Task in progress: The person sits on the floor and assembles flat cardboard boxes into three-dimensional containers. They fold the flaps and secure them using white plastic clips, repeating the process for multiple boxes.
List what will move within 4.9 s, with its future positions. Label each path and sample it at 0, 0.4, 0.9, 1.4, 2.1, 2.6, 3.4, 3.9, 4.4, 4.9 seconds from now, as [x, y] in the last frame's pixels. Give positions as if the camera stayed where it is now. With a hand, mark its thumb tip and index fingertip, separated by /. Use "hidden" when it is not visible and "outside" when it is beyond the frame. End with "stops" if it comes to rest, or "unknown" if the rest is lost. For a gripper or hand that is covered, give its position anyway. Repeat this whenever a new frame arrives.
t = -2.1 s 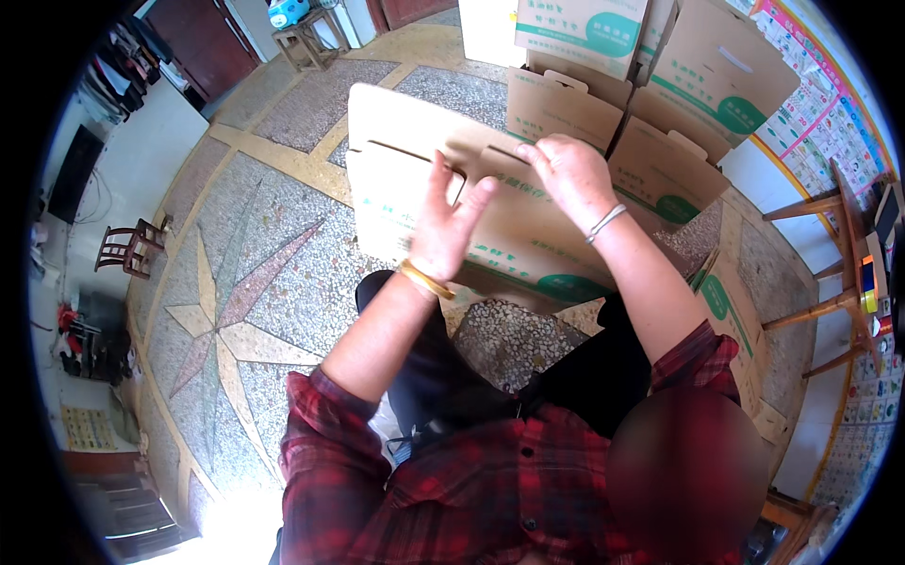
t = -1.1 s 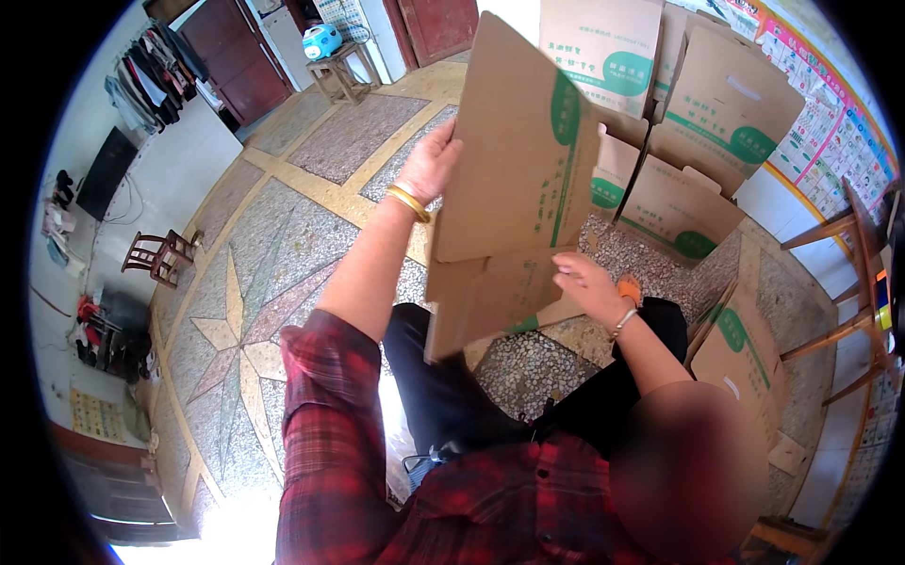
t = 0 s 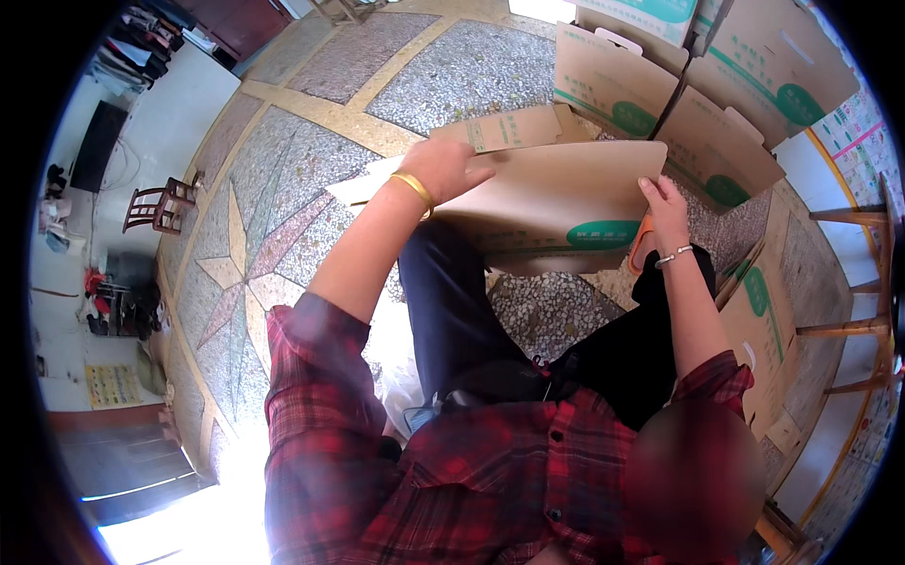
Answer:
flat brown cardboard box with green print: [537, 205] [533, 188] [491, 84] [511, 100] [530, 174] [525, 182] [531, 158] stops
left hand: [491, 176]/[464, 164] [476, 172]/[464, 171] [346, 101]/[372, 116] [368, 151]/[391, 158] [493, 193]/[480, 193] [510, 179]/[503, 174] [495, 158]/[487, 174] [505, 161]/[501, 181] [507, 167]/[503, 174] [512, 180]/[505, 176]
right hand: [645, 180]/[640, 173] [641, 177]/[653, 160] [574, 189]/[571, 151] [540, 160]/[536, 112] [576, 180]/[580, 159] [575, 180]/[584, 166] [494, 221]/[500, 188] [496, 217]/[510, 185] [504, 207]/[517, 177] [515, 204]/[520, 182]

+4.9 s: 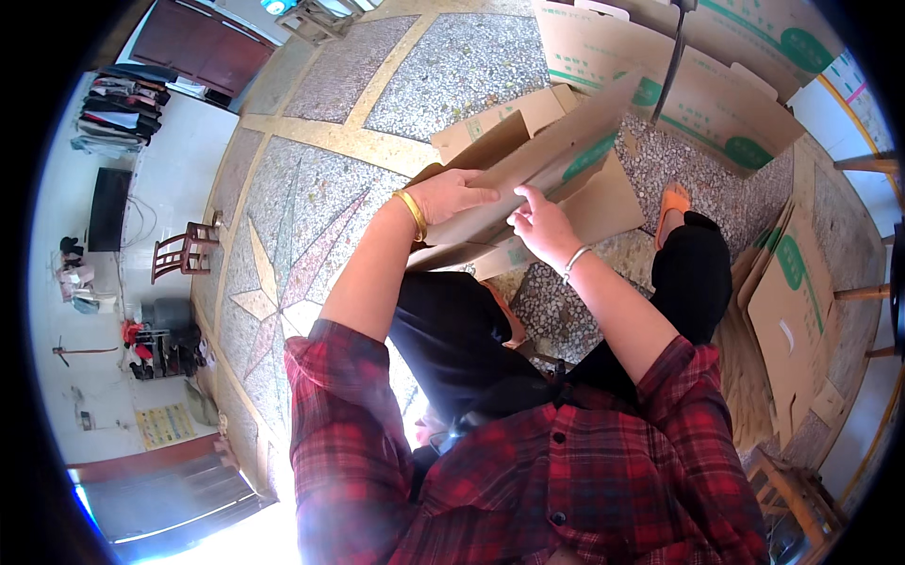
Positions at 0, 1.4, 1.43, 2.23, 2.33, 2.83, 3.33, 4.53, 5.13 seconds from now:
flat brown cardboard box with green print: [526, 169] [459, 200] [460, 200] [476, 183] [478, 181] [489, 175] [478, 181] [476, 184] [456, 199]
translucent white plastic bag: [410, 403] [410, 403] [410, 403] [435, 350] [436, 348] [451, 348] [455, 352] [480, 356] [485, 356]
left hand: [502, 198]/[498, 190] [404, 328]/[418, 324] [420, 331]/[432, 327] [443, 353]/[432, 345] [437, 352]/[431, 346] [435, 344]/[433, 335] [435, 346]/[437, 347] [475, 361]/[478, 354] [468, 352]/[464, 346]
right hand: [516, 215]/[519, 189] [538, 160]/[553, 148] [539, 160]/[555, 148] [557, 151]/[569, 132] [555, 151]/[565, 133] [578, 156]/[589, 146] [561, 161]/[571, 152] [555, 166]/[568, 150] [543, 176]/[553, 160]

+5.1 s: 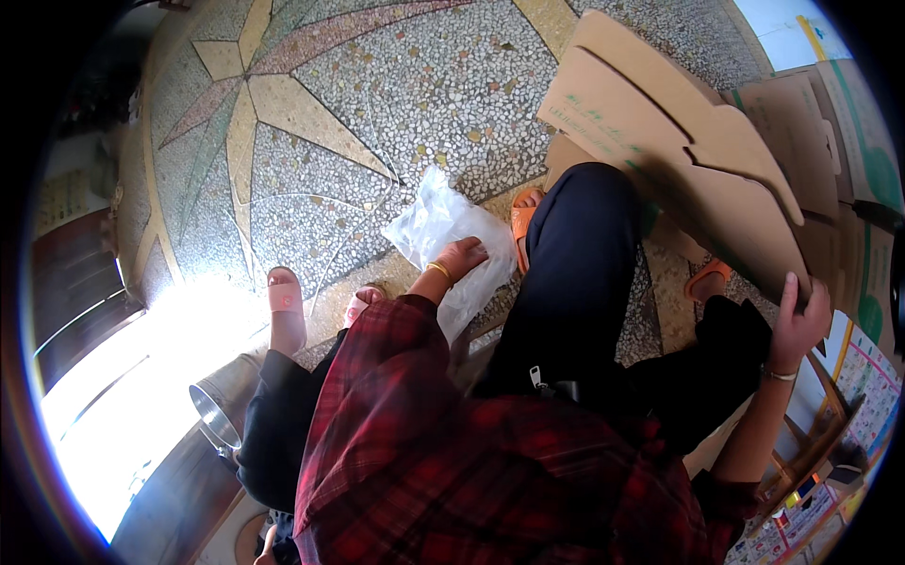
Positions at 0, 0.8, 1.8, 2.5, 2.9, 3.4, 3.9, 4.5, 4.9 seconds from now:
flat brown cardboard box with green print: [686, 155] [728, 236] [764, 332] [770, 330] [772, 289] [778, 269] [767, 253] [729, 260] [725, 255]
white plastic handle with T-shaped ends: hidden [584, 280] [803, 312] [814, 325] [814, 386] [766, 280] [766, 253] [748, 265] [753, 262]
white plastic slotted backing strip: hidden [582, 220] [748, 321] [767, 311] [779, 271] [773, 254] [768, 241] [761, 263] [764, 249]
left hand: [487, 259]/[479, 245] [596, 245]/[597, 241] [783, 315]/[781, 294] [769, 313]/[776, 303] [779, 278]/[768, 257] [799, 257]/[787, 220] [765, 252]/[770, 238] [756, 278]/[751, 265] [758, 255]/[749, 255]
right hand: [795, 278]/[806, 277] [788, 294]/[802, 290] [826, 335]/[827, 312] [849, 327]/[852, 305] [845, 376]/[854, 351] [766, 288]/[760, 278] [766, 264]/[762, 261] [740, 282]/[738, 279] [748, 282]/[743, 277]

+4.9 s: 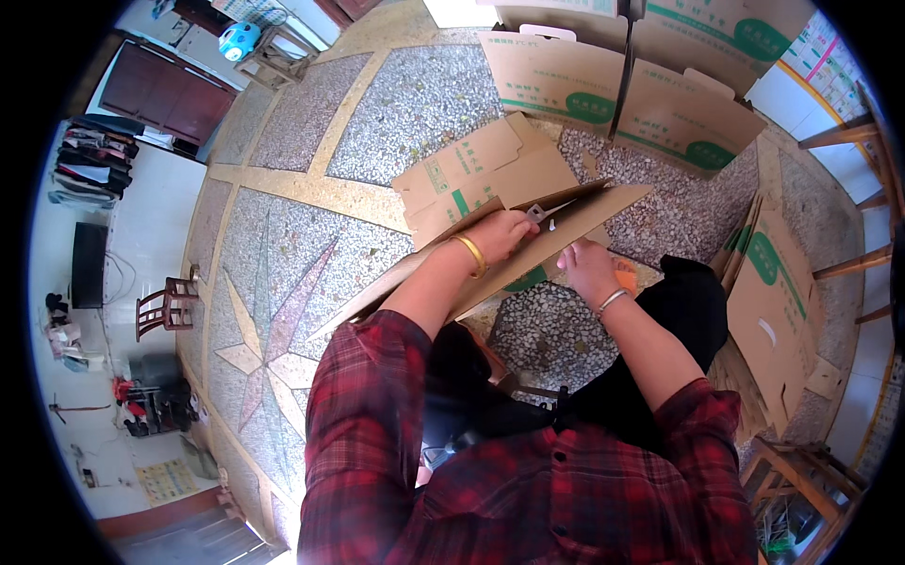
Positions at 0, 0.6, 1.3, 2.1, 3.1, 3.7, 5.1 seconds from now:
flat brown cardboard box with green print: [516, 261] [515, 263] [522, 262] [518, 263] [522, 261] [489, 322] [503, 321]
white plastic handle with T-shaped ends: [553, 227] [551, 230] [554, 225] [551, 231] [550, 234] [544, 323] [552, 319]
white plastic slotted backing strip: [536, 215] [540, 210] [546, 224] [547, 228] [546, 230] [541, 320] hidden
left hand: [528, 229]/[535, 234] [537, 224]/[539, 226] [536, 234]/[540, 231] [547, 231]/[537, 230] [544, 232]/[544, 226] [535, 316]/[531, 310] [547, 319]/[542, 312]
right hand: [566, 245]/[565, 244] [559, 251]/[562, 251] [563, 245]/[562, 242] [549, 257]/[550, 248] [546, 255]/[549, 248] [553, 350]/[555, 347] [570, 316]/[564, 314]

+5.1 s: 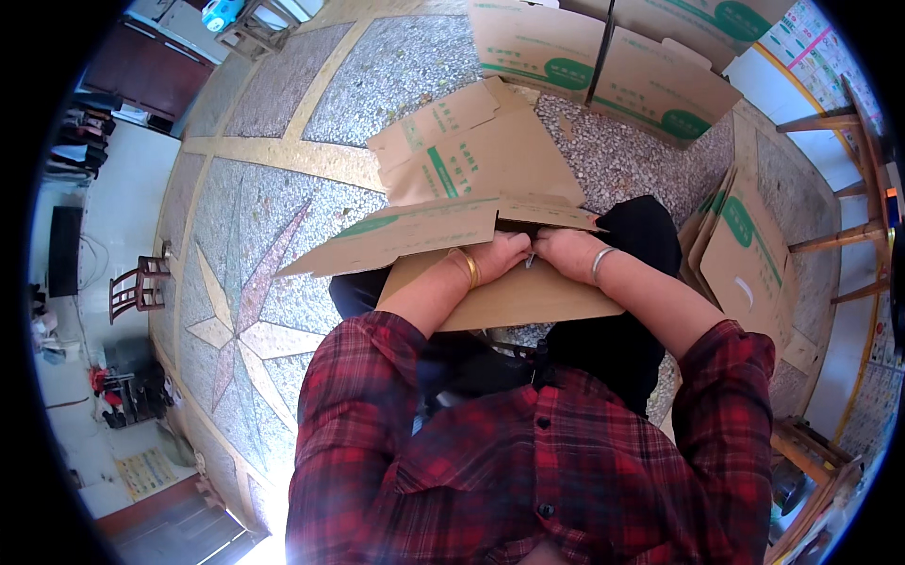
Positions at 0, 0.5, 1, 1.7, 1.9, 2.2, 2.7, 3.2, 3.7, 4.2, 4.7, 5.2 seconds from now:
flat brown cardboard box with green print: [481, 261] [480, 257] [477, 257] [480, 255] [480, 253] [478, 253] [487, 259] [485, 260] [486, 259] [485, 257] [495, 215] [523, 186]
white plastic handle with T-shaped ends: [530, 260] [531, 260] [528, 261] [530, 266] [528, 264] [527, 266] [533, 264] [531, 263] [522, 258] [525, 263] [504, 236] [559, 237]
white plastic slotted backing strip: hidden hidden hidden hidden hidden hidden [530, 261] [510, 264] [501, 262] [503, 261] [530, 199] [536, 184]
left hand: [526, 257]/[520, 251] [525, 258]/[520, 254] [523, 262]/[517, 258] [518, 266]/[516, 265] [518, 263]/[516, 262] [517, 262]/[515, 261] [519, 267]/[514, 266] [492, 255]/[493, 246] [482, 251]/[483, 240] [484, 259]/[488, 247] [509, 215]/[512, 214] [516, 190]/[519, 194]
right hand: [549, 256]/[542, 254] [550, 259]/[544, 256] [546, 258]/[541, 255] [550, 265]/[545, 261] [545, 260]/[542, 257] [548, 263]/[544, 259] [556, 258]/[553, 254] [557, 271]/[559, 268] [575, 335]/[575, 329] [500, 287]/[498, 290] [544, 209]/[535, 214] [569, 231]/[549, 209]

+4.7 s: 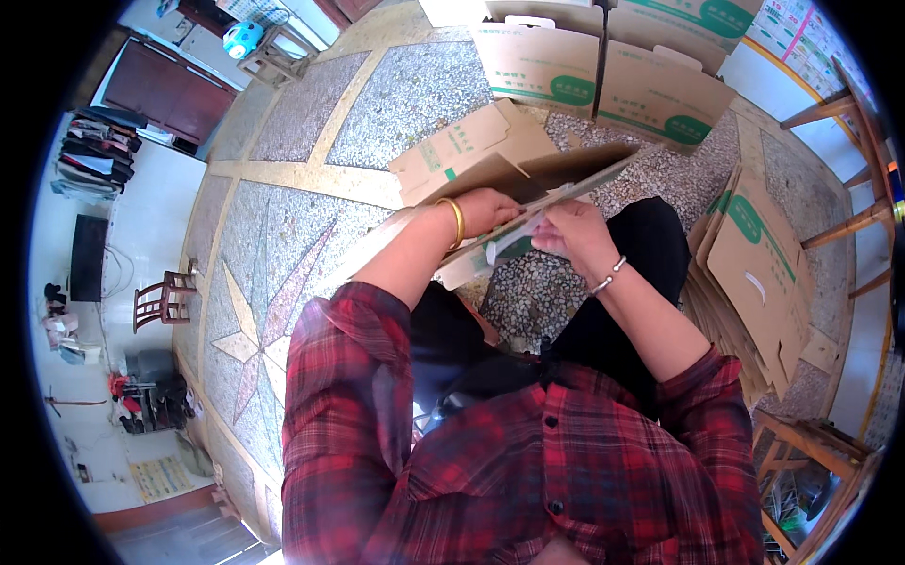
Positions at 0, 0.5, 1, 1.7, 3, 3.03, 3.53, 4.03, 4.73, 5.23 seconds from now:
flat brown cardboard box with green print: [502, 219] [526, 190] [522, 190] [534, 205] [552, 225] [552, 225] [553, 235] stops
white plastic handle with T-shaped ends: [512, 237] [559, 233] [537, 228] [569, 227] [623, 207] [622, 207] [621, 215] [622, 219] [631, 217] [631, 220]
white plastic slotted backing strip: [534, 203] [538, 189] [543, 174] [561, 201] [588, 212] [587, 212] [583, 222] [582, 226] [591, 216] [592, 219]
left hand: [516, 219]/[519, 219] [521, 195]/[525, 200] [532, 178]/[535, 186] [532, 203]/[548, 201] [556, 212]/[550, 214] [556, 212]/[549, 215] [548, 232]/[547, 228] [544, 243]/[547, 236] [561, 232]/[561, 228] [561, 235]/[563, 232]
right hand: [545, 209]/[538, 215] [567, 226]/[547, 206] [546, 231]/[549, 218] [543, 248]/[541, 237] [568, 240]/[565, 230] [567, 240]/[564, 231] [562, 250]/[559, 240] [563, 254]/[558, 242] [571, 250]/[571, 238] [573, 250]/[570, 242]

